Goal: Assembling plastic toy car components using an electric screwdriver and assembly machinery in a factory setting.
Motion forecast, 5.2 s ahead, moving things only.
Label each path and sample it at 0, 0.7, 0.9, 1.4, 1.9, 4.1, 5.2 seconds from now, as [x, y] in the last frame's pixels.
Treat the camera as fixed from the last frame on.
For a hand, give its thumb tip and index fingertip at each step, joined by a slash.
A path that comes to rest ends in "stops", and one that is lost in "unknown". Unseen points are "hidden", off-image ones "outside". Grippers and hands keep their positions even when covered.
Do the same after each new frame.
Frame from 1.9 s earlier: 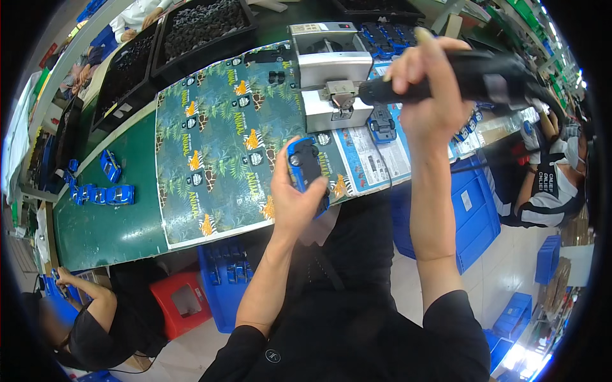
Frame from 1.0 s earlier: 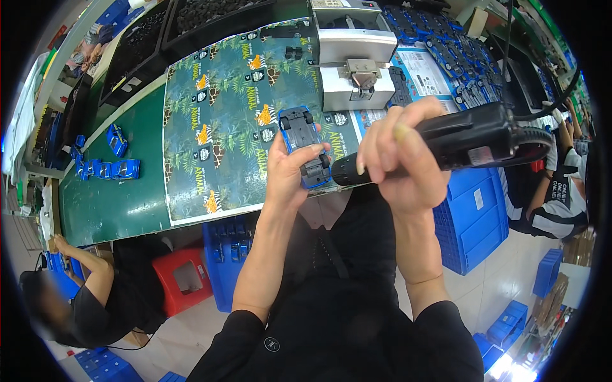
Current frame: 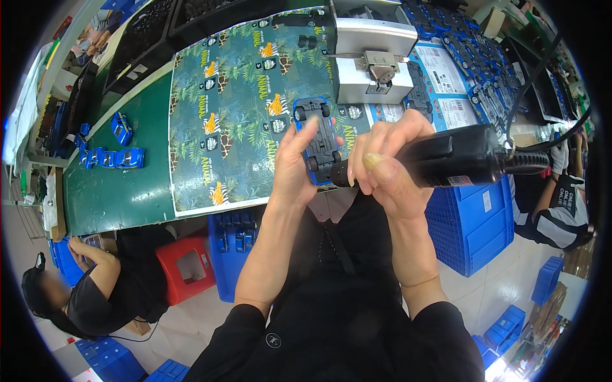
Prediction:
black electric screwdriver: [426, 160] [486, 168] [478, 152] [503, 160] [521, 157] [434, 95] [428, 117]
blue toy car: [318, 140] [236, 150] [151, 178] [77, 188] stops
blue toy car: [417, 91] [417, 91] [417, 91] [417, 91] [423, 110] [320, 145] [325, 148]
left hand: [310, 121]/[321, 114] [236, 166]/[233, 136] [158, 197]/[148, 172] [301, 135]/[302, 118] [424, 111]/[423, 73] [337, 125]/[333, 116] [349, 135]/[338, 118]
right hand: [364, 164]/[390, 151] [503, 160]/[490, 148] [488, 139]/[479, 132] [502, 142]/[502, 135] [497, 144]/[502, 138] [414, 63]/[414, 55] [404, 99]/[408, 99]

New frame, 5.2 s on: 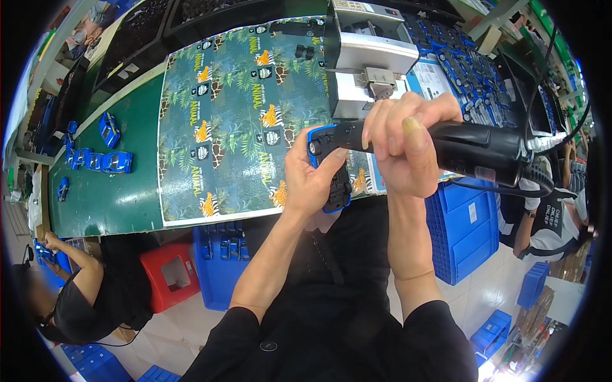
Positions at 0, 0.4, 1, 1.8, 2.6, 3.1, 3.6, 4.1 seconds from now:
black electric screwdriver: [435, 146] [457, 158] [455, 61] [436, 177] [434, 198] [463, 175] [462, 171] [491, 229]
blue toy car: [329, 169] [347, 180] [332, 154] [329, 154] [333, 156] [195, 207] [66, 188] [66, 188]
left hand: [346, 151]/[336, 133] [352, 178]/[340, 141] [330, 154]/[315, 124] [338, 151]/[320, 124] [321, 131]/[324, 122] [243, 202]/[234, 158] [241, 202]/[224, 174] [467, 133]/[439, 113]
right hand: [415, 128]/[417, 126] [443, 143]/[439, 136] [399, 38]/[409, 47] [377, 179]/[398, 168] [387, 216]/[404, 187] [475, 172]/[466, 158] [457, 161]/[461, 145] [461, 252]/[471, 224]

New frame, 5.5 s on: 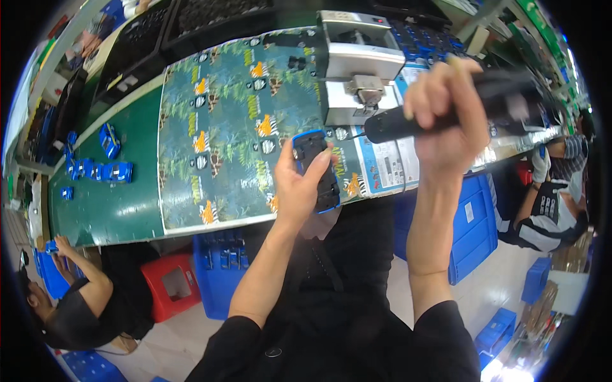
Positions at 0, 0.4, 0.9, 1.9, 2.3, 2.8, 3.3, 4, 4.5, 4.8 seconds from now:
black electric screwdriver: [451, 105] [417, 134] [410, 140] [425, 156] [450, 84] [441, 153] [398, 186] [398, 191] [432, 192] [404, 183]
blue toy car: [317, 172] [315, 172] [317, 172] [323, 176] [301, 164] [305, 160] [304, 161] [305, 158] [230, 176] [146, 185]
left hand: [328, 152]/[319, 140] [331, 153]/[323, 141] [299, 146]/[319, 136] [336, 169]/[327, 141] [309, 157]/[297, 129] [316, 155]/[305, 130] [319, 156]/[307, 133] [315, 143]/[310, 132] [264, 200]/[250, 148] [171, 189]/[165, 157]
right hand: [444, 66]/[433, 68] [399, 104]/[403, 106] [358, 122]/[386, 116] [380, 150]/[398, 134] [410, 57]/[420, 57] [440, 139]/[434, 136] [357, 192]/[380, 171] [352, 204]/[379, 186] [451, 199]/[442, 175] [418, 183]/[408, 162]

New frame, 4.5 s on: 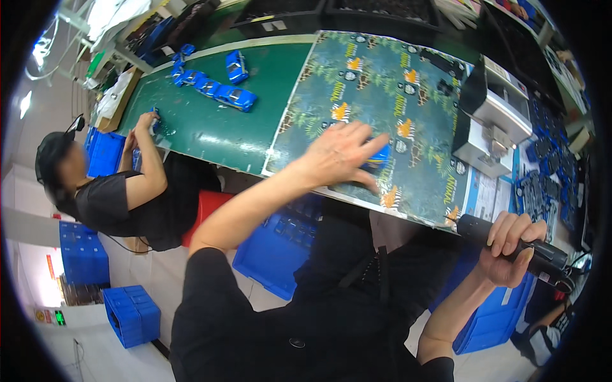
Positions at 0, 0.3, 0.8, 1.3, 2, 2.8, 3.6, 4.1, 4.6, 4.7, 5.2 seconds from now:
black electric screwdriver: [516, 246] [504, 229] [492, 220] [509, 241] [541, 315] [545, 280] [536, 256] [538, 247] [557, 165] [556, 150] [540, 210]
blue toy car: [368, 153] [272, 120] [209, 111] [169, 129] stops
blue toy car: hidden hidden hidden hidden [515, 203] [441, 221] [434, 224] [434, 223] [428, 196] [431, 197] [434, 200]
left hand: [373, 189]/[385, 138] [285, 136]/[295, 105] [226, 114]/[216, 88] [233, 125]/[222, 112] [515, 202]/[513, 168] [453, 204]/[456, 201] [448, 211]/[450, 206] [450, 207]/[451, 206] [446, 175]/[442, 178] [449, 175]/[446, 178] [453, 182]/[449, 179]
right hand: [527, 257]/[527, 237] [514, 233]/[512, 215] [507, 222]/[503, 206] [518, 242]/[516, 227] [523, 315]/[532, 298] [553, 290]/[556, 270] [558, 267]/[558, 252] [543, 250]/[549, 236] [543, 129]/[549, 130] [534, 114]/[542, 120] [545, 193]/[543, 187]

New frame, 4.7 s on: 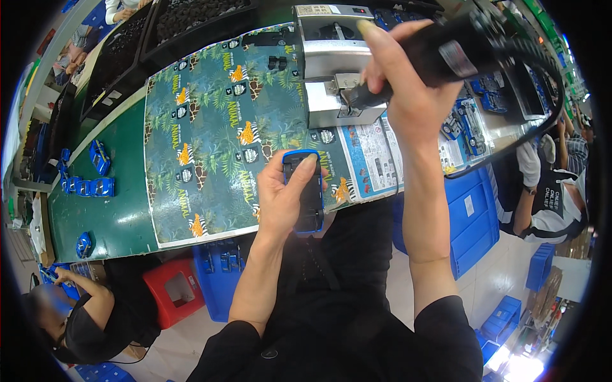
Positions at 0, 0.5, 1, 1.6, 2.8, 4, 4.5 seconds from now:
black electric screwdriver: [426, 59] [424, 162] [404, 175] [399, 191] [433, 199] [395, 223] [414, 209]
blue toy car: [303, 191] [299, 196] [298, 195] [300, 202] [286, 196] [267, 198] [115, 213]
left hand: [310, 159]/[312, 160] [322, 160]/[320, 157] [325, 162]/[320, 158] [329, 163]/[322, 159] [307, 168]/[299, 142] [297, 150]/[298, 134] [152, 202]/[145, 179]
right hand: [366, 36]/[382, 35] [422, 135]/[415, 127] [344, 166]/[384, 154] [341, 176]/[372, 169] [437, 191]/[423, 177] [387, 245]/[387, 207] [431, 218]/[418, 190]

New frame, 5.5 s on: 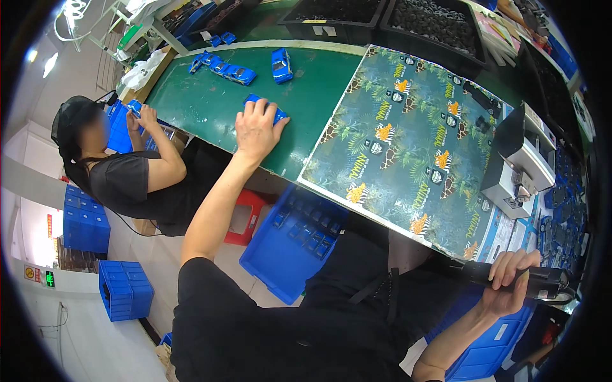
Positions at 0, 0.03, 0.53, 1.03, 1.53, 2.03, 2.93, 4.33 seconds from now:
black electric screwdriver: [516, 279] [516, 280] [516, 277] [533, 338] [535, 348] [565, 289] [559, 258] [538, 269]
blue toy car: [267, 110] [265, 109] [195, 71] hidden hidden hidden hidden hidden
blue toy car: [546, 238] [546, 238] [546, 238] [546, 238] [539, 252] [460, 223] [466, 238] [465, 240]
left hand: [281, 118]/[274, 104] [279, 118]/[271, 104] [282, 122]/[274, 108] [524, 255]/[535, 240] [541, 254]/[541, 234] [472, 194]/[473, 209] [485, 224]/[483, 219] [483, 227]/[483, 221]
right hand: [523, 277]/[522, 266] [524, 278]/[523, 267] [525, 277]/[522, 266] [523, 341]/[531, 321] [521, 345]/[532, 327] unknown

